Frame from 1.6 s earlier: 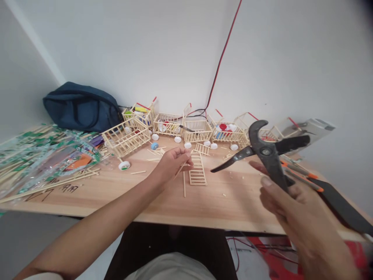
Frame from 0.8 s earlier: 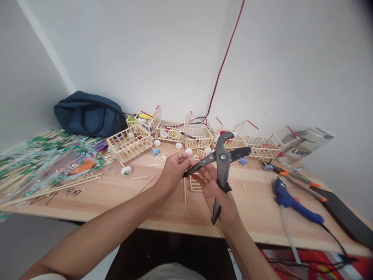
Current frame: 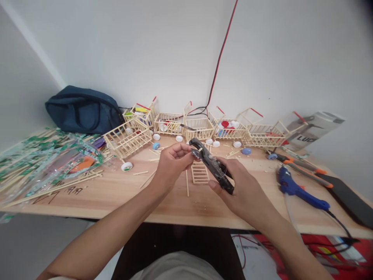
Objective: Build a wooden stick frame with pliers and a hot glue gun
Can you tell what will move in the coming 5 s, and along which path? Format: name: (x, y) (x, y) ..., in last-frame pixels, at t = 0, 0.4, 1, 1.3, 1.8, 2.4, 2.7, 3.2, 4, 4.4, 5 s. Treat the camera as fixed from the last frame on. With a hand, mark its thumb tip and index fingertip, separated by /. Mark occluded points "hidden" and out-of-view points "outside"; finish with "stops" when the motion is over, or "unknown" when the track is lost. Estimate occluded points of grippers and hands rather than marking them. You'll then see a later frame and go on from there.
black cutting pliers: (211, 163) (210, 165) (211, 168) (212, 168) (221, 168) (228, 171) (231, 171) (231, 170) (237, 159) (239, 161) (246, 159)
thin wooden stick: hidden (189, 156) (192, 160) (193, 162) (189, 168) (205, 166) (209, 165) (210, 164) (219, 153) (223, 154) (232, 150)
left hand: (200, 153)/(196, 153) (200, 156)/(195, 158) (203, 158)/(194, 160) (203, 156)/(200, 161) (191, 150)/(196, 160) (207, 169)/(202, 180) (209, 167)/(207, 178) (209, 167)/(216, 165) (214, 156)/(219, 157) (217, 157)/(217, 161) (228, 152)/(226, 155)
right hand: (211, 181)/(213, 161) (209, 182)/(213, 167) (211, 185)/(214, 179) (211, 183)/(216, 183) (219, 181)/(225, 187) (225, 184)/(227, 187) (227, 185)/(230, 189) (227, 184)/(230, 187) (231, 172)/(240, 184) (233, 174)/(237, 184) (238, 170)/(239, 181)

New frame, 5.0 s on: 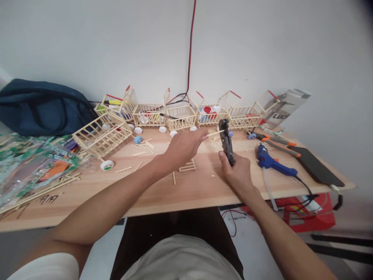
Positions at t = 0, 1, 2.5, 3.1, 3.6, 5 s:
black cutting pliers: (226, 142) (219, 134) (219, 126) stops
thin wooden stick: (211, 135) (200, 129) (177, 156) (177, 157) (178, 160) (179, 161)
left hand: (208, 137)/(206, 140) (194, 132)/(196, 133) (184, 153)/(174, 149) (185, 152)/(176, 151) (185, 152)/(176, 152) (177, 158)/(182, 159)
right hand: (219, 153)/(222, 163) (212, 147)/(219, 161) (214, 132)/(206, 139) (212, 135)/(204, 142) (211, 136)/(204, 142) (212, 138)/(204, 142)

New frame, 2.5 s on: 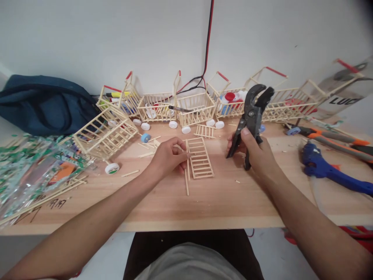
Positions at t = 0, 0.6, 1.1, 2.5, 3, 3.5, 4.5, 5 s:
thin wooden stick: (190, 159) (191, 161) (192, 165) (193, 165) stops
left hand: (199, 157)/(186, 150) (201, 155)/(188, 153) (201, 154)/(189, 153) (191, 162)/(196, 163) stops
right hand: (242, 130)/(229, 138) (239, 134)/(227, 141) (239, 135)/(226, 142) (239, 138)/(226, 141) (239, 139)/(226, 142) (240, 137)/(227, 143) (240, 136)/(225, 144) (239, 140)/(226, 142)

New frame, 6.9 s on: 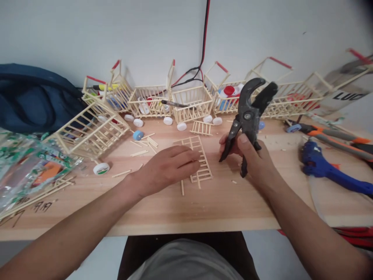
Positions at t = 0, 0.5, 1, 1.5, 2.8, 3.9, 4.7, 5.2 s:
black cutting pliers: (248, 120) (246, 121) (247, 120) (247, 119) (245, 120) (229, 132) (220, 138) (222, 137)
thin wooden stick: (197, 173) (205, 169) (207, 166) (211, 164) hidden (200, 127) (190, 136) (189, 140)
left hand: (193, 170)/(200, 168) (205, 163)/(204, 165) (207, 161)/(206, 162) (208, 161)/(208, 162) (211, 162)/(209, 163) (200, 133)/(205, 120) (191, 145)/(199, 121) (188, 151)/(199, 126)
right hand: (239, 137)/(222, 141) (237, 136)/(222, 142) (239, 136)/(223, 142) (242, 135)/(225, 145) (239, 137)/(223, 144) (236, 139)/(212, 148) (225, 154)/(212, 155) (221, 161)/(218, 152)

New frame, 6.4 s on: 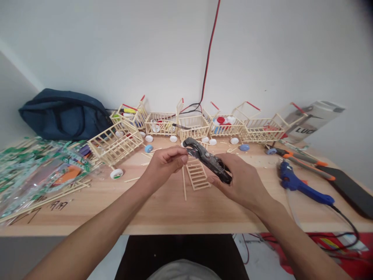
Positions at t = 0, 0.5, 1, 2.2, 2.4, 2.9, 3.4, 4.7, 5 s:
black cutting pliers: (207, 159) (207, 160) (206, 160) (209, 160) (208, 159) (208, 160) (238, 140) (243, 142) (235, 139)
thin wooden stick: (188, 155) (186, 154) (186, 154) (189, 156) (187, 155) (187, 156) (184, 169) (168, 160) (180, 158)
thin wooden stick: (184, 184) (184, 184) (184, 184) (184, 184) (184, 184) (184, 184) (184, 184) (170, 161) (182, 154)
left hand: (191, 158)/(192, 157) (188, 157)/(190, 156) (189, 158)/(189, 157) (190, 157)/(190, 158) (189, 156)/(186, 160) (190, 157)/(189, 159) (188, 173)/(192, 176) (174, 164)/(174, 168) (189, 159)/(189, 161)
right hand: (207, 176)/(212, 163) (206, 177)/(212, 167) (206, 176)/(217, 174) (210, 175)/(216, 168) (210, 174)/(215, 164) (208, 176)/(218, 173) (240, 137)/(228, 151) (246, 138)/(229, 150) (223, 145)/(217, 149)

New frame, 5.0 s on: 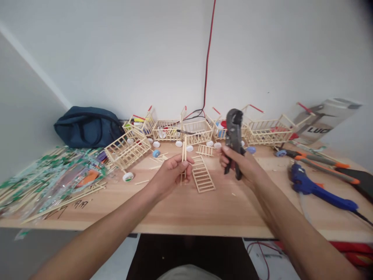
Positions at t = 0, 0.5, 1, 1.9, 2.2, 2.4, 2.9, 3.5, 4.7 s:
black cutting pliers: (234, 142) (217, 136) (222, 135) (214, 139) (224, 136) (233, 135) (232, 134) (234, 134) (215, 139)
thin wooden stick: (182, 161) (196, 166) (195, 169) (194, 171) (201, 163) (208, 159) (208, 159) (209, 158) (196, 154)
thin wooden stick: (185, 157) (201, 162) (205, 161) (197, 170) (204, 163) (210, 159) (211, 159) (211, 158) (199, 152)
left hand: (191, 162)/(192, 164) (208, 163)/(209, 166) (205, 168)/(212, 168) (204, 164)/(211, 170) (201, 163)/(211, 167) (206, 175)/(212, 171) (207, 173)/(209, 180) (207, 173)/(209, 181) (199, 158)/(200, 169)
right hand: (223, 148)/(218, 152) (202, 149)/(204, 154) (207, 147)/(210, 149) (201, 153)/(203, 157) (208, 146)/(211, 149) (215, 141)/(219, 143) (214, 142)/(219, 146) (215, 142)/(219, 145) (202, 151)/(206, 158)

